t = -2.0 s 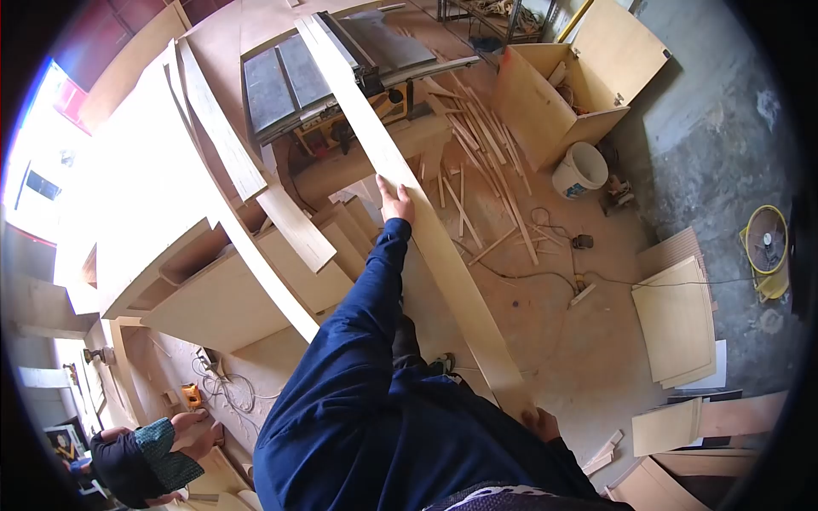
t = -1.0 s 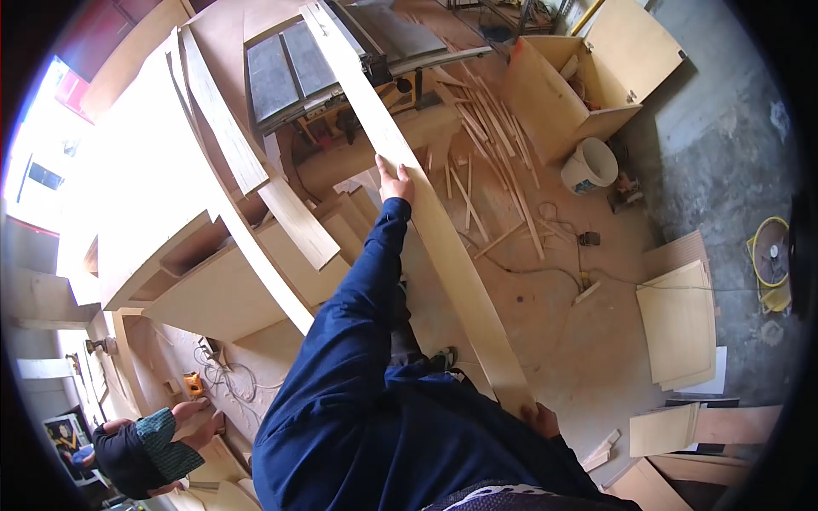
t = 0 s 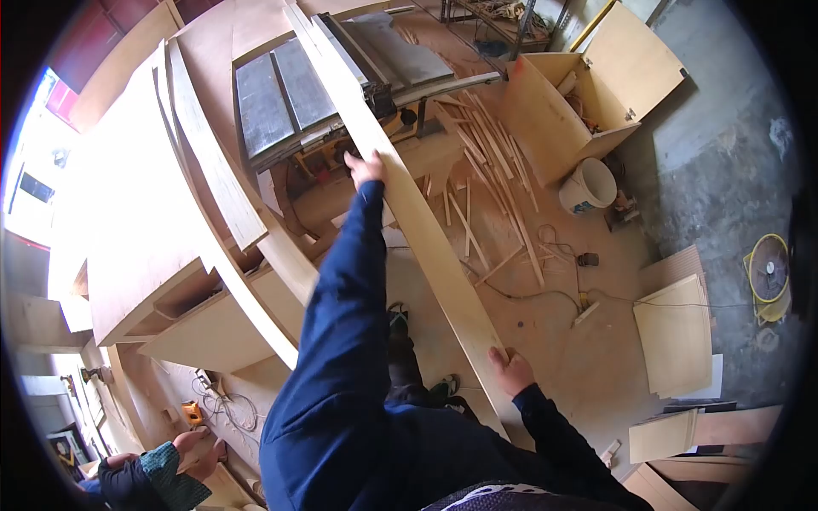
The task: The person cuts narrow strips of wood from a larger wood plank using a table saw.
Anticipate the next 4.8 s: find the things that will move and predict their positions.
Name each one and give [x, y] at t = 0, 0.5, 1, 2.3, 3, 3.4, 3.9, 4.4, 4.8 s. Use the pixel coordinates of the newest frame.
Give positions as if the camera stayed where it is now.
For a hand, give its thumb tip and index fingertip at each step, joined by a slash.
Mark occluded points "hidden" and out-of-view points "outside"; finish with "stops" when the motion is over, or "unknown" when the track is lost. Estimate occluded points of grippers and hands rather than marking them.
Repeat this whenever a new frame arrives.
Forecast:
long light wood plank: [363, 128] [374, 153] [369, 140] [356, 120] [339, 81] [340, 81] [338, 83] [325, 64] [316, 51]
left hand: [377, 152]/[343, 154] [432, 256]/[401, 241] [402, 199]/[372, 185] [415, 227]/[387, 213] [358, 121]/[336, 116] [420, 235]/[389, 220] [416, 229]/[391, 219] [374, 150]/[350, 143] [367, 129]/[347, 125]
right hand: [491, 351]/[500, 358] [532, 429]/[531, 436] [522, 422]/[527, 420] [503, 388]/[515, 382] [441, 260]/[452, 268] [439, 257]/[453, 260] [469, 309]/[473, 310] [417, 215]/[430, 222] [390, 164]/[404, 178]

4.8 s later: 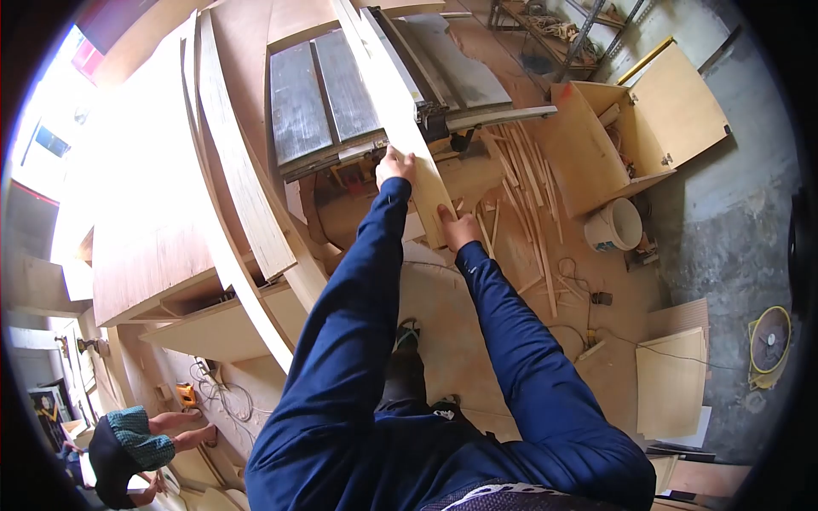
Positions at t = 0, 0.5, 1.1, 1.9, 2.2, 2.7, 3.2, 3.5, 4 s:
long light wood plank: [369, 55] [359, 45] [357, 28] [350, 17] [350, 14] [351, 9] [351, 2] outside outside
left hand: [415, 154]/[392, 144] [417, 181]/[403, 163] [404, 180]/[398, 154] [386, 136]/[385, 121] [382, 131]/[382, 118] [373, 102]/[372, 98] [364, 77]/[365, 79] [359, 65]/[360, 66] [337, 52]/[340, 51]
right hand: [439, 203]/[450, 216] [419, 150]/[432, 169] [423, 163]/[411, 147] [402, 117]/[400, 109] [402, 127]/[392, 108] [522, 345]/[539, 334] [536, 382]/[550, 387] [533, 373]/[543, 380] [532, 318]/[531, 321]

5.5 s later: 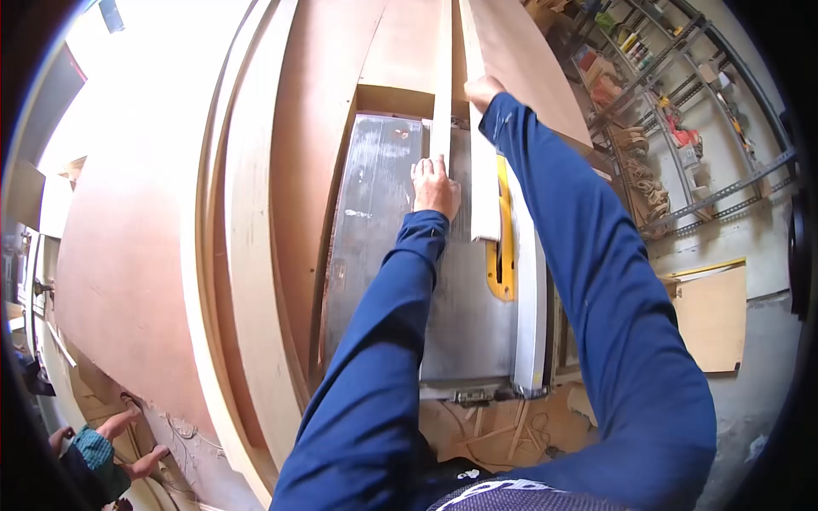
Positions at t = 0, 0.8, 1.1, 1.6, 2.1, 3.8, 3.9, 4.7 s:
long light wood plank: [460, 45] [375, 283] [354, 388] [197, 401] [111, 330] [104, 302] stops
long light wood plank: [198, 275] [198, 275] [198, 275] [198, 275] [198, 275] outside outside outside
left hand: [451, 183]/[440, 156] outside outside outside outside outside outside outside
right hand: [465, 100]/[471, 94] outside/[362, 509] outside outside [183, 484]/[186, 477] outside outside outside

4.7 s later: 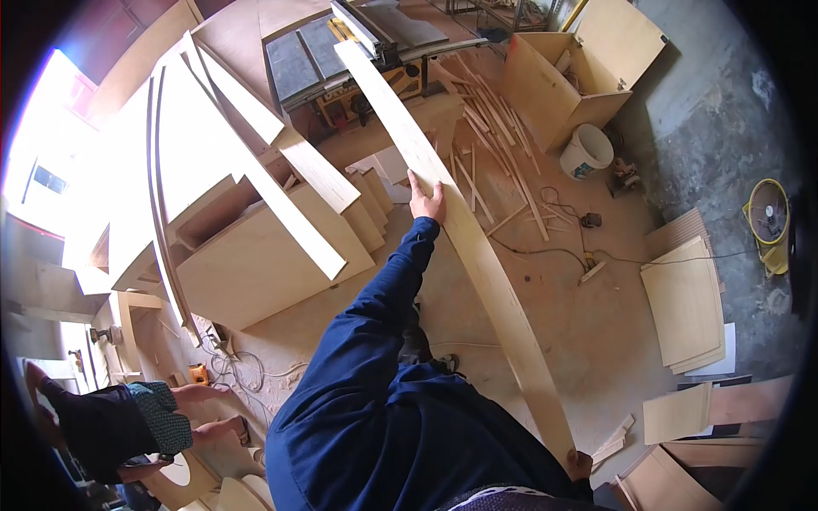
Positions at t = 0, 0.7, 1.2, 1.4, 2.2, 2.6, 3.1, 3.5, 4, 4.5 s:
long light wood plank: [458, 224] [464, 206] [457, 193] [449, 183] [415, 130] [404, 117] [418, 138] [407, 119] [383, 84] [375, 73]
left hand: [440, 183]/[407, 171] [444, 163]/[411, 152] [438, 154]/[407, 145] [432, 146]/[402, 138] [398, 101]/[371, 95] [383, 81]/[358, 76] [432, 158]/[400, 145] [420, 142]/[398, 137] [389, 98]/[371, 95] [376, 81]/[360, 79]
right hand: [569, 451]/[573, 465] [582, 436]/[582, 449] [579, 431]/[580, 443] [578, 424]/[578, 438] [557, 365]/[562, 381] [538, 325]/[543, 338] [529, 316]/[539, 333] [516, 285]/[529, 306] [476, 210]/[493, 236] [520, 297]/[522, 311]

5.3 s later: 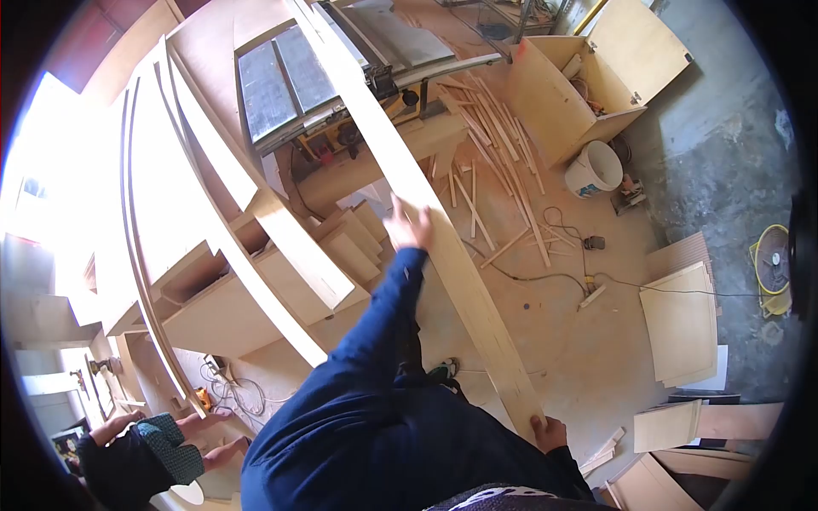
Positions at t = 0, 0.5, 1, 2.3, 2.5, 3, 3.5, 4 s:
long light wood plank: [366, 112] [360, 106] [344, 77] [351, 89] [351, 92] [345, 79] [337, 64] [324, 48]
left hand: [422, 206]/[388, 192] [405, 181]/[380, 167] [368, 116]/[347, 109] [445, 266]/[416, 243] [443, 265]/[418, 245] [423, 225]/[400, 208] [379, 145]/[359, 135] [353, 97]/[341, 97]
right hand: [531, 418]/[538, 426] [512, 371]/[524, 379] [476, 289]/[487, 307] [502, 351]/[513, 357] [516, 379]/[520, 378] [509, 360]/[516, 366] [466, 271]/[474, 285] [426, 193]/[434, 216]

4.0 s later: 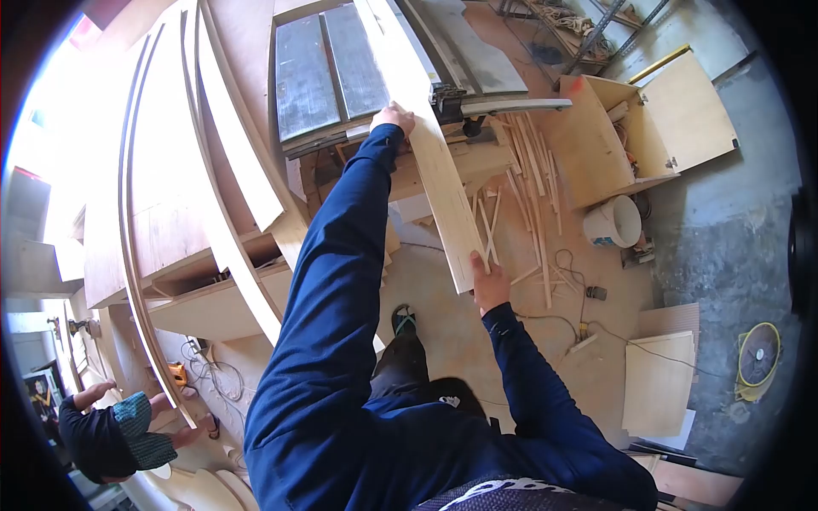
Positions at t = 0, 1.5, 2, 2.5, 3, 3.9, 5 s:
long light wood plank: [392, 47] [386, 15] [382, 10] [383, 11] [382, 1] outside outside
left hand: [411, 113]/[394, 108] [420, 174]/[419, 149] [412, 151]/[409, 127] [394, 119]/[396, 101] [386, 84]/[387, 79] [369, 44]/[370, 40] outside/[350, 1]
right hand: [475, 253]/[474, 274] [431, 142]/[436, 168] [435, 139]/[431, 131] [423, 106]/[413, 96] [514, 358]/[520, 352] [512, 185]/[515, 178] [474, 54]/[487, 50]

